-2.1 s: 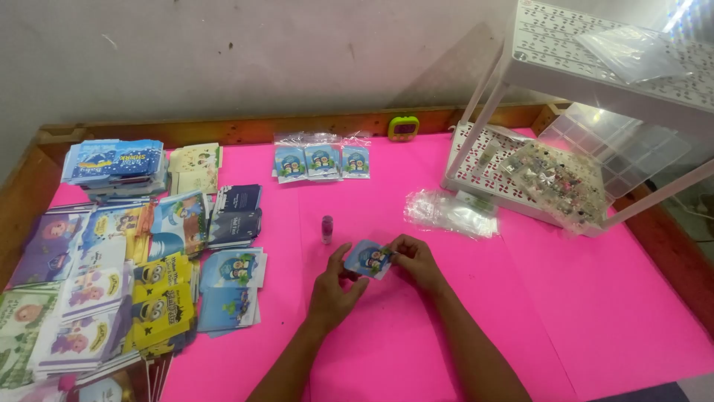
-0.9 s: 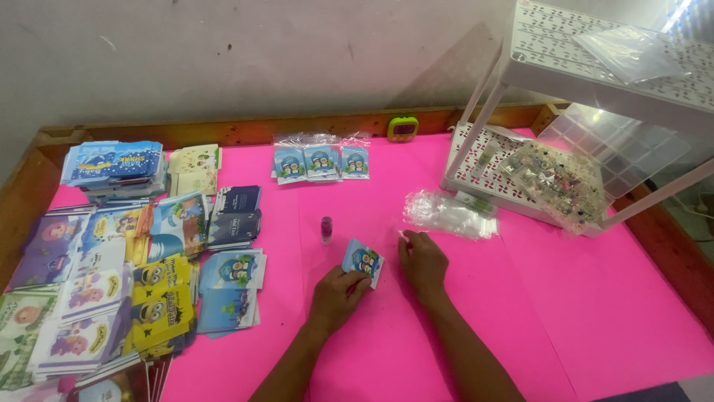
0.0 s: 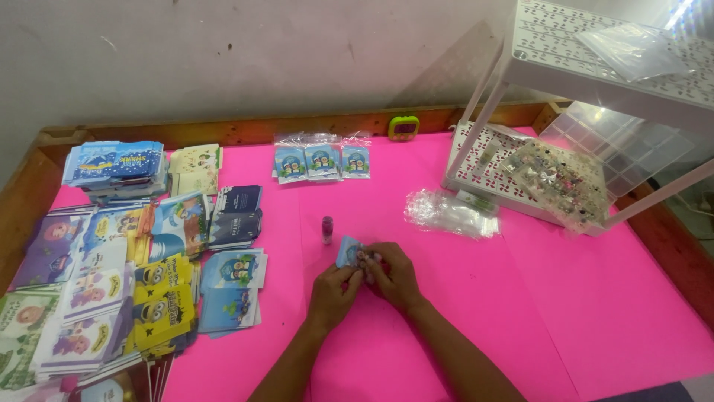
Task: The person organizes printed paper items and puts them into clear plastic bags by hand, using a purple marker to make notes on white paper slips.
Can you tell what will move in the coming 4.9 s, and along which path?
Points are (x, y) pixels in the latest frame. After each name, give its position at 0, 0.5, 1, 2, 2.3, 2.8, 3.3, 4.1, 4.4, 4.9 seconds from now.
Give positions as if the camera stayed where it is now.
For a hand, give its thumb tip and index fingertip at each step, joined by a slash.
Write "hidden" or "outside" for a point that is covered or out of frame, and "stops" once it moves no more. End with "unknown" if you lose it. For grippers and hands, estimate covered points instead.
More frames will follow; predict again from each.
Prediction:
blue cartoon paper envelope: (351, 255) (360, 262) (359, 270) (351, 266) (352, 262) (353, 256) (355, 260) (365, 266) (374, 275) (375, 274)
small clear plastic bag: (367, 264) (372, 271) (382, 279) (388, 294) (390, 297) (392, 295) (392, 292) (390, 292) (389, 289) (387, 285)
left hand: (358, 270)/(359, 283) (365, 274)/(362, 282) (361, 269)/(363, 273) (344, 263)/(357, 264) (348, 268)/(357, 258) (349, 268)/(353, 249) (351, 271)/(356, 253) (345, 268)/(346, 248) (351, 270)/(357, 257) (350, 267)/(354, 259)
right hand: (371, 258)/(367, 247) (368, 262)/(368, 244) (378, 264)/(376, 252) (378, 272)/(374, 267) (376, 275)/(375, 269) (368, 283)/(371, 271) (375, 276)/(374, 258) (371, 275)/(372, 261) (372, 275)/(373, 260) (375, 284)/(368, 257)

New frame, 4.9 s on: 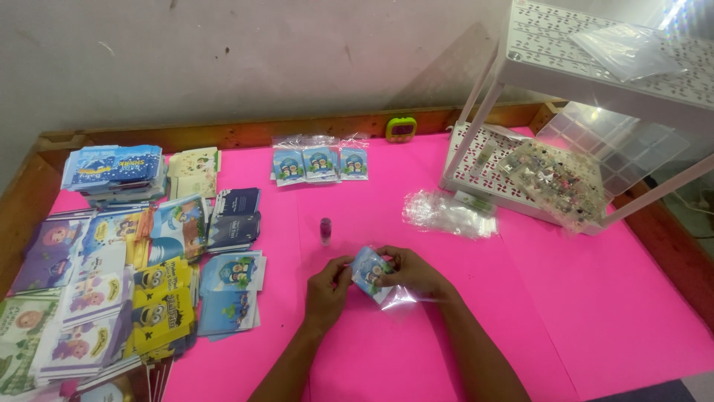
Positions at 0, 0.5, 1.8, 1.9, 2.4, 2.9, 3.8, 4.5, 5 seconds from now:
blue cartoon paper envelope: (374, 275) (379, 279) (383, 284) (384, 283) (385, 284) (387, 289) (376, 207) (352, 162) (353, 162)
small clear plastic bag: (386, 286) (384, 282) (382, 281) (382, 281) (383, 281) (385, 285) (376, 204) (353, 157) (354, 157)
left hand: (348, 268)/(353, 260) (355, 274)/(359, 263) (359, 274)/(359, 267) (360, 275)/(361, 270) (361, 277)/(364, 268) (364, 284)/(370, 269) (356, 278)/(352, 254) (358, 279)/(357, 255) (359, 278)/(365, 270)
right hand: (373, 285)/(367, 258) (373, 288)/(367, 260) (378, 285)/(370, 253) (378, 284)/(369, 254) (375, 286)/(367, 259) (374, 281)/(370, 262) (379, 218)/(384, 199) (357, 182)/(361, 164) (357, 179)/(367, 157)

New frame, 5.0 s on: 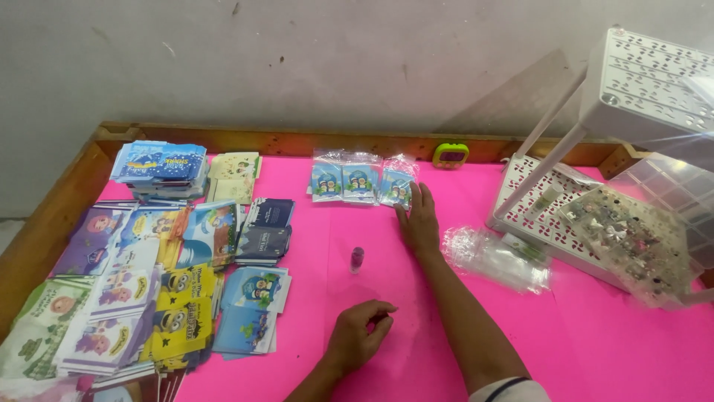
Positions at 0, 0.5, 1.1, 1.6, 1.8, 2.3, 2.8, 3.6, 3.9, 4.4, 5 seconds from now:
blue cartoon paper envelope: (250, 310) (250, 310) (271, 310) (399, 339) (397, 338) (383, 338) (380, 337) (390, 332) (390, 338) (382, 346) (382, 349)
purple glue stick: (357, 260) (357, 260) (357, 260) (357, 260) (357, 260) (357, 260) (360, 263) (376, 281) (388, 286) (385, 286) (397, 292)
left hand: (388, 318)/(395, 311) (302, 281)/(303, 269) (292, 297)/(298, 289) (392, 314)/(382, 292) (387, 312)/(378, 290) (356, 285)/(345, 278) (368, 268)/(360, 257) (384, 288)/(375, 273) (396, 291)/(389, 275) (396, 293)/(392, 274) (399, 300)/(401, 278)
right hand: (397, 205)/(412, 183) (417, 264)/(416, 254) (422, 305)/(421, 298) (423, 308)/(420, 292) (420, 305)/(417, 297) (414, 309)/(413, 297) (405, 313)/(405, 305) (408, 310)/(409, 305) (403, 323)/(402, 312) (396, 333)/(387, 327) (395, 337)/(391, 334)

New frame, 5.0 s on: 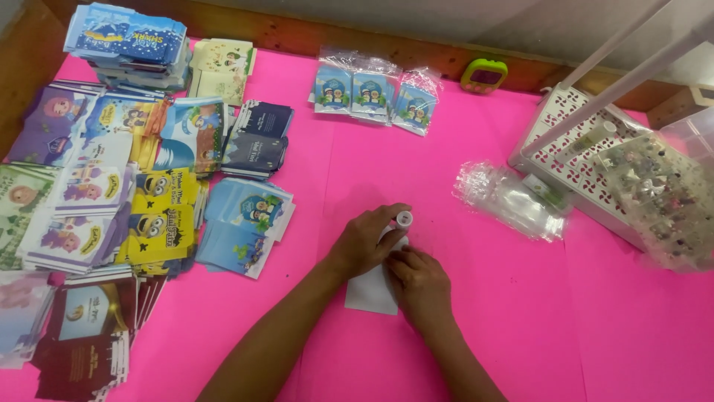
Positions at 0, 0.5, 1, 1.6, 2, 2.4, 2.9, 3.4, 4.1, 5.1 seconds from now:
purple glue stick: (400, 221) (413, 225) (388, 215) (370, 213) (366, 219) (360, 230) (359, 252) (329, 230) (349, 184) (369, 178)
left hand: (401, 230)/(407, 207) (412, 229)/(416, 215) (387, 223)/(394, 203) (369, 220)/(375, 200) (363, 226)/(370, 206) (358, 236)/(367, 221) (354, 260)/(364, 248) (313, 216)/(333, 200) (365, 193)/(355, 187) (372, 188)/(369, 173)
right hand: (390, 266)/(386, 262) (392, 267)/(387, 264) (386, 266)/(386, 257) (378, 272)/(385, 245) (378, 272)/(385, 245) (379, 271)/(385, 245) (380, 270)/(386, 244) (374, 269)/(392, 222) (377, 267)/(390, 234) (375, 264)/(371, 240)

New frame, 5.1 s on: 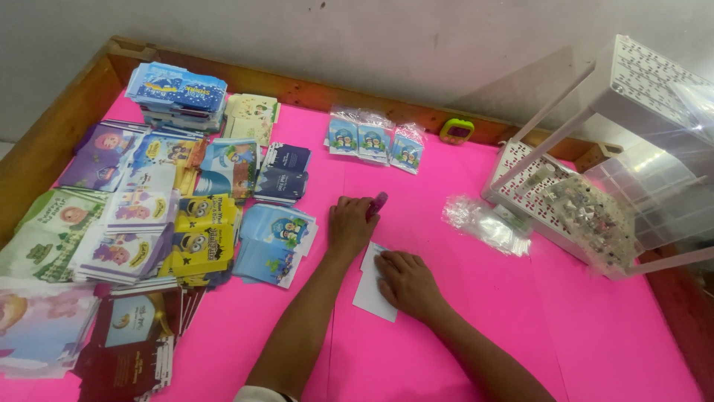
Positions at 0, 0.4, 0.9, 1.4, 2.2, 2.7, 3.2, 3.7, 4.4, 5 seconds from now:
blue cartoon paper envelope: (379, 283) (376, 281) (381, 280) (383, 284) (388, 282) (381, 283) (380, 282) (381, 278) (398, 275) (401, 276)
left hand: (375, 216)/(372, 203) (373, 218)/(369, 199) (366, 232)/(370, 228) (376, 259)/(380, 256) (384, 274)/(382, 257) (371, 272)/(368, 263) (372, 274)/(364, 258) (389, 263)/(376, 246) (386, 262)/(387, 238) (386, 276)/(393, 251)
right hand: (381, 281)/(376, 260) (382, 278)/(395, 265) (404, 267)/(399, 259) (400, 261)/(394, 243) (398, 262)/(393, 256) (387, 277)/(394, 254) (386, 277)/(385, 255) (380, 284)/(378, 260) (412, 256)/(401, 228) (397, 263)/(392, 249)

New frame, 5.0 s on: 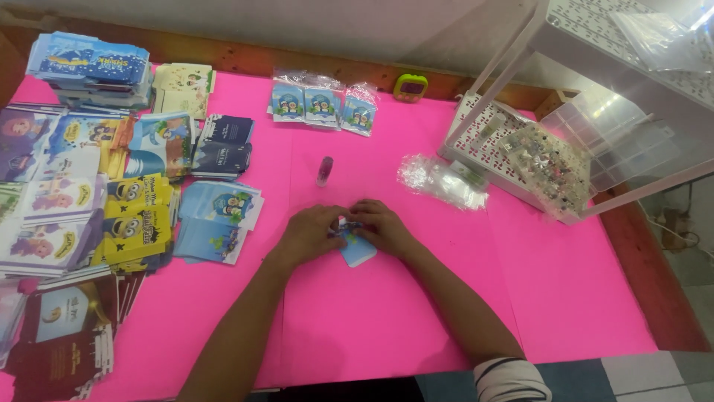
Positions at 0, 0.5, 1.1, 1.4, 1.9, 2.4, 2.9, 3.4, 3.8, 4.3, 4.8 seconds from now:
blue cartoon paper envelope: (356, 242) (354, 242) (352, 248) (352, 248) (355, 247) (353, 215) (355, 213) (351, 214) stops
small clear plastic bag: hidden hidden hidden hidden hidden hidden hidden (439, 184) (419, 201) (412, 208) (388, 212)
left hand: (340, 244)/(346, 218) (350, 237)/(342, 219) (342, 226)/(339, 219) (346, 234)/(341, 224) (350, 227)/(343, 217) (335, 217)/(335, 198) (342, 222)/(339, 192) (336, 224)/(345, 216) (336, 225)/(345, 218) (338, 224)/(348, 220) (345, 221)/(348, 220)
right hand: (353, 230)/(347, 217) (349, 230)/(345, 210) (348, 234)/(351, 220) (348, 234)/(351, 221) (354, 230)/(357, 225) (359, 231)/(359, 229) (357, 232)/(358, 232) (424, 190)/(438, 172) (420, 191)/(419, 181) (398, 198)/(397, 189) (393, 200)/(393, 188)

